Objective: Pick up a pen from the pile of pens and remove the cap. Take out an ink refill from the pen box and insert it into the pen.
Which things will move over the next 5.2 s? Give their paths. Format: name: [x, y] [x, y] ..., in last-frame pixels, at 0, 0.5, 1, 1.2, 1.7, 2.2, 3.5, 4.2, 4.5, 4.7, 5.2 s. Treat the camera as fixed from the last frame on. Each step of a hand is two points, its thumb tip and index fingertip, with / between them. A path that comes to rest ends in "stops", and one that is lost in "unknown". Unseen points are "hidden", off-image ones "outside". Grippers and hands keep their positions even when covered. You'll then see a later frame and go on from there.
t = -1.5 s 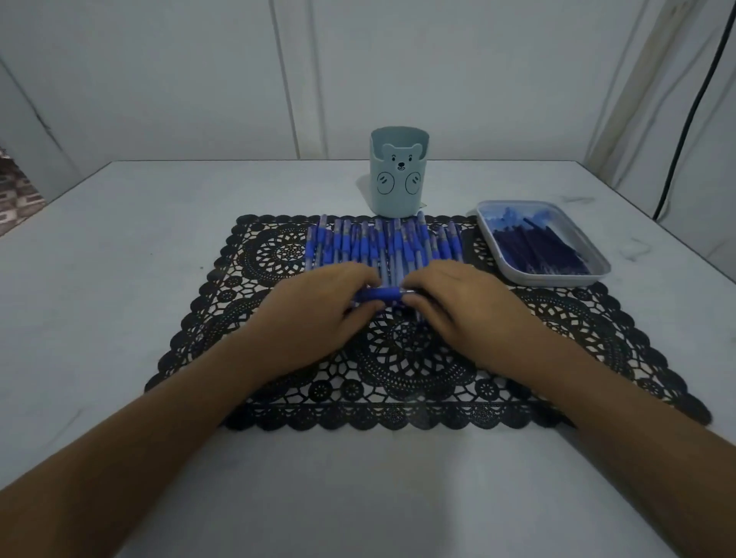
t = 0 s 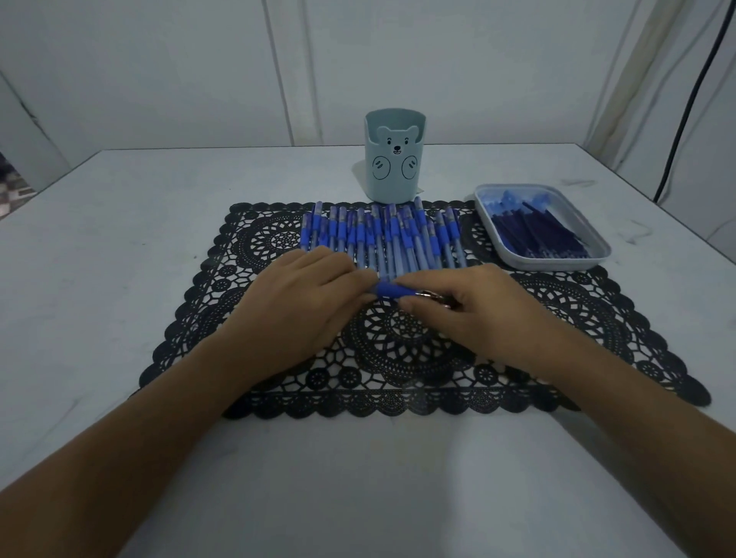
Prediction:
blue gel pen: [384, 290] [354, 269] [382, 294] [378, 300] [390, 280] [388, 301] [375, 292] [373, 299] [353, 285] stops
clear blue pen cap: [430, 296] [406, 332] [415, 335] stops
silver pen tip cone: hidden [392, 263] hidden hidden hidden hidden hidden [406, 296] [426, 276] [413, 300] [397, 315]
left hand: [371, 289]/[374, 277] [343, 271]/[347, 263] [370, 293]/[379, 284] [364, 298]/[386, 306] [387, 290]/[377, 280] [383, 292]/[390, 323] [383, 297]/[390, 281] [383, 304]/[387, 287] [366, 289]/[373, 275] [362, 284]/[367, 272] [366, 289]/[371, 277]
right hand: [396, 294]/[374, 280] [399, 333]/[387, 311] [406, 278]/[413, 309] [403, 288]/[411, 310] [408, 252]/[422, 306] [394, 276]/[414, 314] [400, 270]/[407, 302] [398, 278]/[397, 297] [410, 283]/[413, 273] [404, 306]/[394, 296] [404, 317]/[382, 307]

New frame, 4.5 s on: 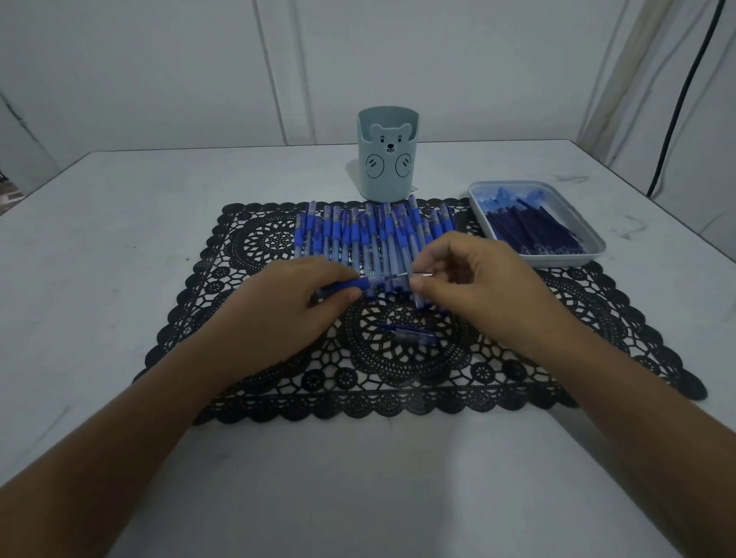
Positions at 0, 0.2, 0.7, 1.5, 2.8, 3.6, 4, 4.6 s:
blue gel pen: [347, 285] [344, 282] [348, 285] [338, 273] [334, 282] [329, 266] [332, 272] [344, 278]
silver pen tip cone: [421, 275] [409, 299] [393, 314] [400, 322] hidden hidden hidden hidden
empty translucent ink refill: [391, 276] [387, 274] [390, 277] [408, 251] hidden hidden hidden [524, 224]
dark blue ink refill: hidden hidden hidden hidden [521, 226] [406, 251] [411, 257] [380, 267]
left hand: [360, 289]/[368, 274] [356, 284]/[362, 272] [360, 289]/[366, 277] [358, 274]/[360, 265] [348, 284]/[352, 276] [341, 271]/[362, 240] [355, 275]/[371, 248] [358, 282]/[362, 278]
right hand: [405, 282]/[408, 272] [400, 306]/[390, 295] [400, 317]/[378, 306] [454, 233]/[452, 250] [521, 233]/[534, 237] [457, 247]/[448, 244] [460, 248]/[451, 245] [424, 269]/[401, 264]

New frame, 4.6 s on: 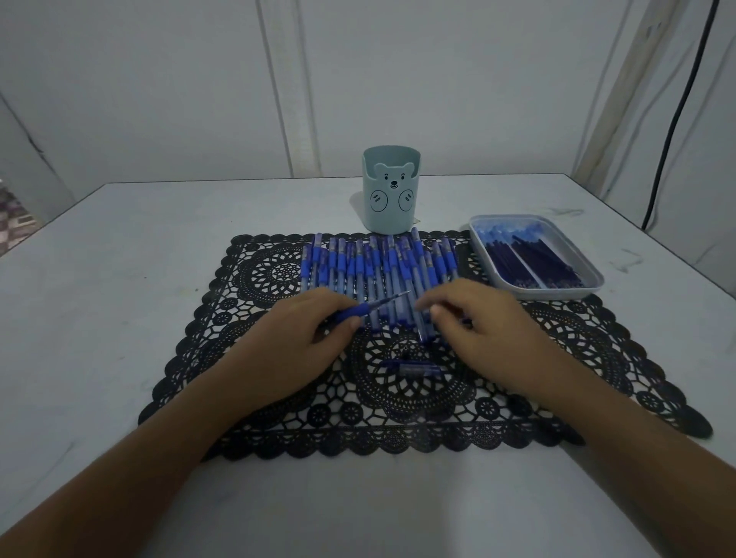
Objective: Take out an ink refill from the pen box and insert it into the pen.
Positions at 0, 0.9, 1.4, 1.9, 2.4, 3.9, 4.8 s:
blue gel pen: [350, 312] [359, 322] [372, 338] [372, 338] [372, 337] [371, 327] [368, 327]
clear blue pen cap: [415, 368] [415, 368] [415, 368] [415, 368] [415, 368] [415, 368] [421, 325]
silver pen tip cone: hidden [409, 310] [405, 333] [400, 336] [409, 332] [406, 324] [404, 325]
left hand: [363, 316]/[367, 312] [373, 328]/[376, 320] [385, 346]/[391, 337] [385, 346]/[390, 339] [384, 343]/[391, 333] [372, 333]/[379, 313] [378, 330]/[382, 320]
right hand: [428, 303]/[405, 298] [411, 311]/[398, 303] [390, 314]/[412, 344] [393, 326]/[395, 333] [404, 312]/[404, 344] [393, 345]/[406, 333] [401, 334]/[395, 325]

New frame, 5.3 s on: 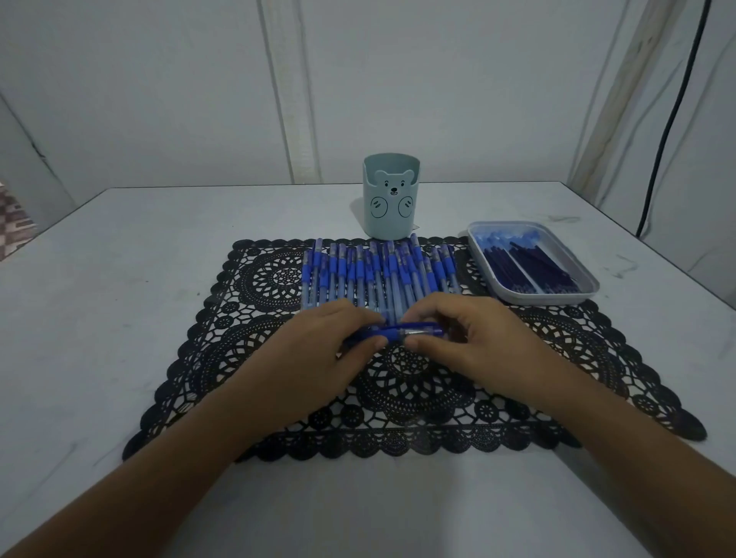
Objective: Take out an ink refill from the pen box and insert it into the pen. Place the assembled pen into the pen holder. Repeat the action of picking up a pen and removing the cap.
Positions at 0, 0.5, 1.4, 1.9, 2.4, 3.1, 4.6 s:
blue gel pen: [373, 334] [388, 360] [387, 336] [365, 146] [397, 98] [401, 162] [401, 162]
clear blue pen cap: [416, 330] [420, 348] [405, 329] [384, 125] [373, 49] [405, 142] [405, 142]
blue gel pen: hidden hidden [307, 285] [307, 285] [307, 285] [307, 285] [386, 323]
left hand: [390, 337]/[389, 323] [389, 360]/[379, 380] [384, 340]/[376, 355] [363, 156]/[365, 149] [383, 90]/[380, 89] [357, 142]/[358, 139] [392, 319]/[391, 320]
right hand: [401, 339]/[398, 331] [394, 358]/[381, 347] [404, 314]/[398, 316] [433, 301]/[427, 273] [433, 299]/[423, 268] [433, 300]/[422, 270] [404, 331]/[399, 319]

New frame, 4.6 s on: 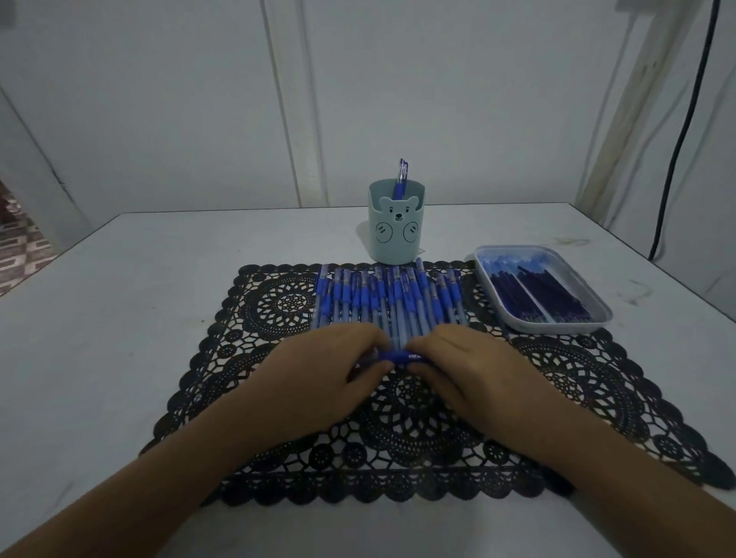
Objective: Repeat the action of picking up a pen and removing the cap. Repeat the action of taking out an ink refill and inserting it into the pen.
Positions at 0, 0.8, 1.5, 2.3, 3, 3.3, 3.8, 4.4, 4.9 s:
blue gel pen: [389, 358] [388, 351] [369, 336] [385, 359] [383, 362] [378, 356] [360, 342] [364, 343] [368, 347]
clear blue pen cap: hidden [432, 354] [417, 387] [427, 389] stops
silver pen tip cone: hidden hidden [406, 327] [418, 355] [425, 357] [429, 346] [407, 398] hidden hidden
empty translucent ink refill: hidden hidden hidden hidden hidden [412, 349] [395, 332] [399, 334] [415, 339]
left hand: [396, 353]/[395, 353] [376, 356]/[377, 344] [364, 346]/[361, 338] [382, 362]/[394, 351] [375, 368]/[387, 355] [372, 362]/[382, 347] [355, 348]/[366, 337] [359, 350]/[367, 340] [365, 354]/[375, 342]
right hand: [409, 365]/[403, 351] [412, 368]/[413, 348] [406, 372]/[424, 375] [421, 352]/[418, 368] [413, 359]/[415, 360] [424, 349]/[419, 347] [418, 410]/[398, 398] [425, 361]/[412, 354] [440, 340]/[427, 340]

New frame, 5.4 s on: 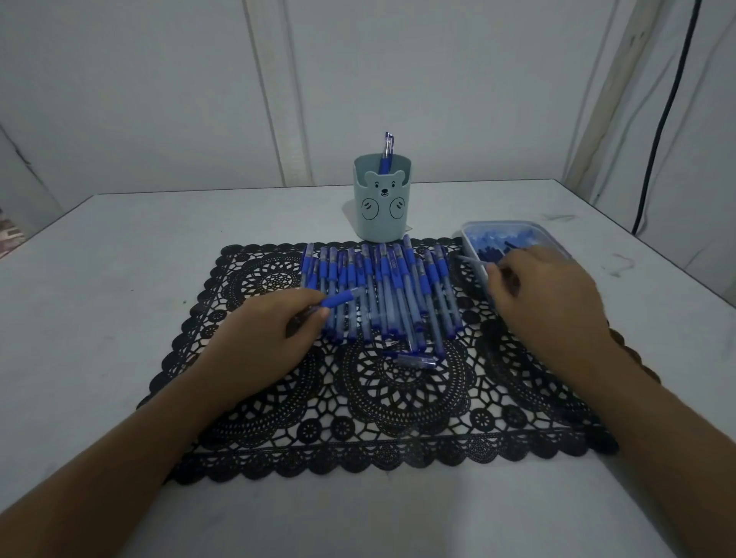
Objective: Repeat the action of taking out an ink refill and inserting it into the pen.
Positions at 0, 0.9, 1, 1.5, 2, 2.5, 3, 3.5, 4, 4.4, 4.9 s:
blue gel pen: [331, 300] [341, 313] [342, 312] [343, 312] [339, 306] [340, 304] [336, 300] [351, 318] [359, 317] [354, 310] [346, 307]
dark blue ink refill: hidden [519, 258] [519, 258] [521, 249] [430, 270] [421, 285] [421, 285] [423, 303] [402, 306] [385, 301] [377, 296]
left hand: [329, 309]/[331, 307] [338, 319]/[340, 315] [338, 321]/[338, 319] [339, 318]/[339, 317] [337, 314]/[339, 306] [337, 312]/[340, 303] [335, 307]/[339, 304] [347, 328]/[354, 321] [356, 327]/[365, 315] [350, 320]/[358, 313] [341, 315]/[348, 306]
right hand: [493, 266]/[507, 283] [523, 268]/[532, 274] [520, 269]/[529, 275] [531, 265]/[534, 273] [476, 274]/[459, 267] [466, 288]/[448, 281] [463, 288]/[445, 282] [459, 301]/[439, 292] [426, 305]/[421, 307] [415, 318]/[405, 308] [374, 346]/[368, 330]

